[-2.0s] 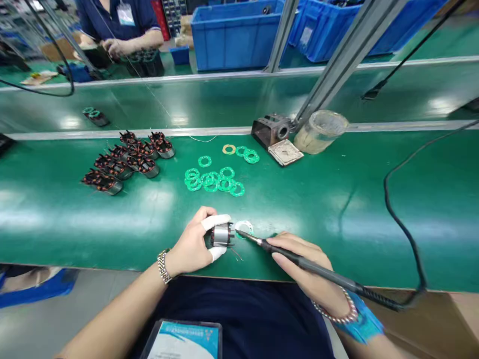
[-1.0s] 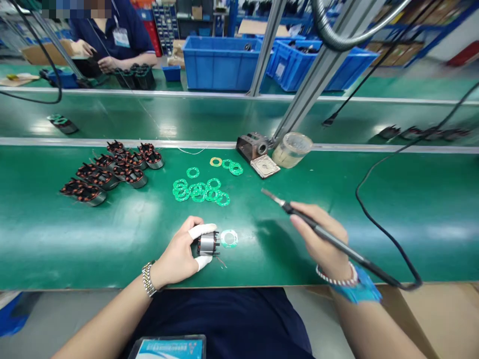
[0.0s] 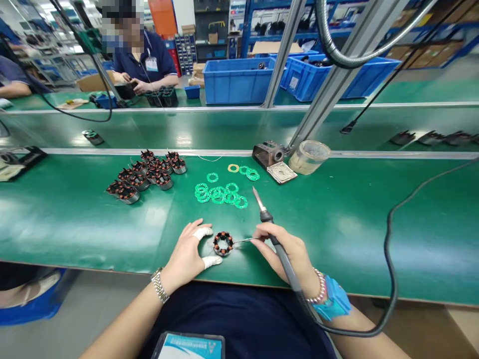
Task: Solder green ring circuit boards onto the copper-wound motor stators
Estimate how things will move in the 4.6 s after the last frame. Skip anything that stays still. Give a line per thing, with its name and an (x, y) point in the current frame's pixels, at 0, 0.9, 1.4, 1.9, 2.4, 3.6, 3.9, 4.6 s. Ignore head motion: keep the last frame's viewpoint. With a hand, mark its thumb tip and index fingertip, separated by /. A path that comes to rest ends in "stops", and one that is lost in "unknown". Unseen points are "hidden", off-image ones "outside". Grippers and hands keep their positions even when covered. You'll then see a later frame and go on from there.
soldering iron: (278, 247) (273, 240) (246, 246) (245, 252) (242, 250) (269, 260) (241, 258) (244, 256)
copper-wound motor stator: (222, 243) (227, 246) (224, 248) (226, 249) (227, 248) (229, 250) stops
green ring circuit board: (244, 240) (248, 234) (229, 247) (229, 246) (228, 244) (230, 247) stops
left hand: (218, 255)/(213, 229) (236, 260)/(230, 232) (234, 259)/(233, 237) (234, 259)/(231, 238) (233, 258)/(229, 238) (226, 265)/(226, 230) (214, 246)/(214, 252) (212, 245)/(215, 247)
right hand: (257, 238)/(256, 229) (248, 237)/(254, 221) (224, 258)/(225, 232) (226, 253)/(224, 235) (222, 251)/(221, 235) (248, 260)/(245, 240) (226, 257)/(222, 238) (230, 262)/(224, 243)

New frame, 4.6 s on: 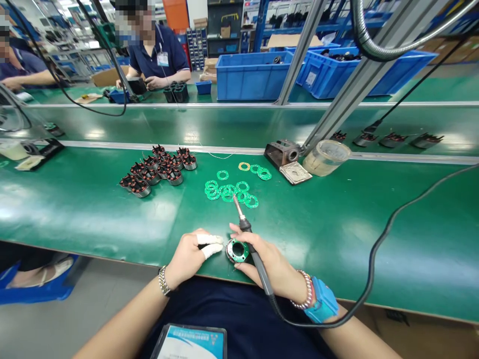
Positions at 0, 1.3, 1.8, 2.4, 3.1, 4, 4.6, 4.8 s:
soldering iron: (255, 256) (296, 280) (297, 281) (265, 258) (252, 261) (295, 276) (277, 262) (257, 256)
right hand: (240, 261)/(236, 242) (272, 266)/(258, 262) (272, 265)/(260, 259) (243, 255)/(236, 238) (236, 250)/(226, 245) (265, 261)/(253, 259) (254, 253)/(245, 248) (243, 253)/(230, 245)

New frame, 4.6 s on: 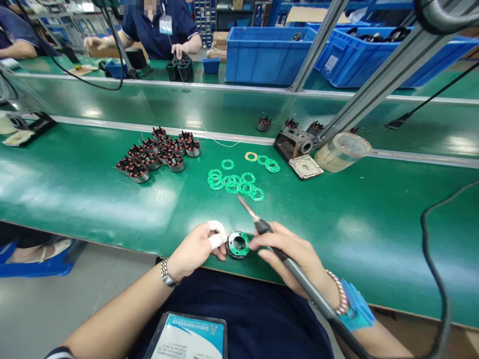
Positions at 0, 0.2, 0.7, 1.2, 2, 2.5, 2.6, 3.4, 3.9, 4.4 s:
soldering iron: (288, 262) (264, 253) (263, 261) (258, 266) (307, 295) (309, 297) (315, 296) (258, 259) (257, 257) (265, 254)
left hand: (233, 235)/(227, 240) (228, 231)/(225, 236) (237, 247)/(231, 247) (233, 240)/(227, 246) (230, 243)/(225, 245) (229, 243)/(225, 245) (229, 243)/(225, 245) (225, 247)/(228, 241) (224, 239)/(225, 244) (220, 252)/(229, 239)
right hand: (262, 250)/(253, 244) (248, 248)/(235, 239) (240, 255)/(241, 235) (244, 250)/(233, 246) (276, 272)/(260, 265) (279, 275)/(264, 268) (284, 274)/(270, 267) (241, 256)/(238, 238) (239, 252)/(239, 237) (243, 256)/(243, 231)

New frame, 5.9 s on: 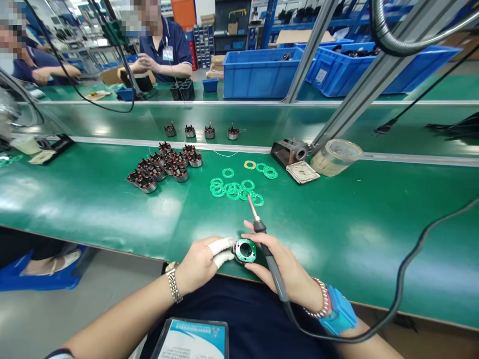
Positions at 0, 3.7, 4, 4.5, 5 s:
soldering iron: (270, 259) (291, 198) (271, 207) (288, 232) (280, 255)
copper-wound motor stator: (244, 252) (238, 157) stops
green ring circuit board: (245, 250) (238, 153) stops
copper-wound motor stator: hidden (125, 175) (138, 182) (216, 236) (216, 236)
green ring circuit board: hidden (256, 199) (256, 199) (270, 223) (259, 242)
left hand: (231, 254)/(237, 245) (125, 174)/(124, 172) (137, 192)/(139, 187) (200, 247)/(201, 223) (215, 249)/(207, 213)
right hand: (251, 259)/(246, 237) (270, 202)/(271, 186) (257, 203)/(258, 189) (269, 226)/(267, 211) (266, 248)/(261, 231)

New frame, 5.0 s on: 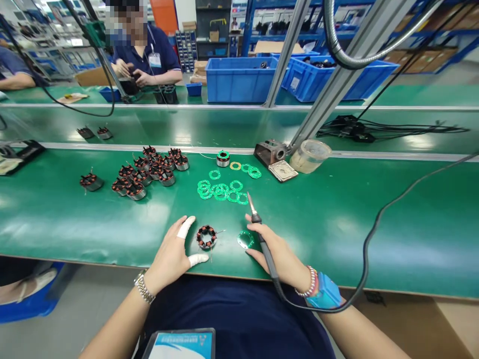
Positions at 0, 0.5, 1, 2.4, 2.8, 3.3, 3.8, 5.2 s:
soldering iron: (266, 249) (263, 253) (259, 254) (291, 262) (291, 263) (294, 263) (353, 185) (272, 240)
copper-wound motor stator: (206, 237) (207, 237) (215, 247) (220, 237) (220, 237) (220, 237) (220, 238) (227, 242)
green ring circuit board: (246, 239) (246, 240) (237, 243) (242, 242) (242, 242) (242, 242) (242, 242) (252, 231)
left hand: (204, 251)/(196, 216) (209, 246)/(205, 218) (217, 259)/(213, 232) (219, 243)/(227, 227) (219, 243)/(227, 227) (218, 242)/(227, 227) (216, 243)/(227, 227) (236, 256)/(232, 227)
right hand: (253, 245)/(247, 228) (249, 249)/(241, 238) (244, 246)/(240, 238) (267, 251)/(259, 248) (268, 252)/(260, 249) (269, 251)/(261, 249) (331, 169)/(331, 162) (249, 230)/(254, 214)

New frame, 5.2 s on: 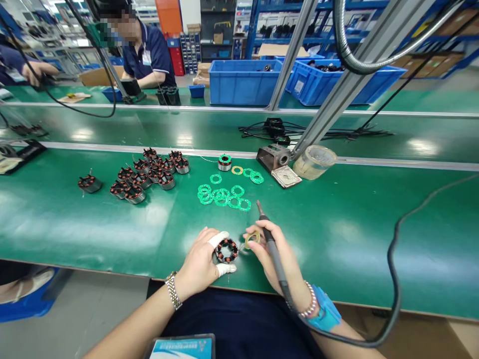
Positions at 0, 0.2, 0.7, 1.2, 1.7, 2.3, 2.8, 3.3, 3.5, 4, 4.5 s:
soldering iron: (274, 252) (261, 253) (246, 254) (246, 258) (243, 258) (244, 256) (269, 284) (267, 270) (244, 262) (254, 257) (253, 278)
green ring circuit board: (252, 240) (237, 246) (228, 250) (230, 252) (227, 249) (228, 249) (228, 249) (229, 248) (228, 249) (229, 253) (228, 254)
left hand: (235, 266)/(232, 235) (231, 263)/(227, 234) (228, 261)/(229, 242) (228, 262)/(229, 241) (225, 260)/(228, 238) (229, 260)/(229, 236) (230, 259)/(226, 235) (211, 271)/(211, 233) (210, 249)/(210, 245) (224, 245)/(219, 247) (222, 246)/(218, 254)
right hand: (249, 240)/(255, 223) (233, 254)/(242, 225) (220, 264)/(223, 233) (223, 263)/(221, 241) (222, 257)/(222, 238) (223, 269)/(222, 239) (251, 271)/(246, 261) (244, 267)/(244, 244) (228, 262)/(227, 240) (230, 260)/(227, 237) (237, 263)/(227, 254)

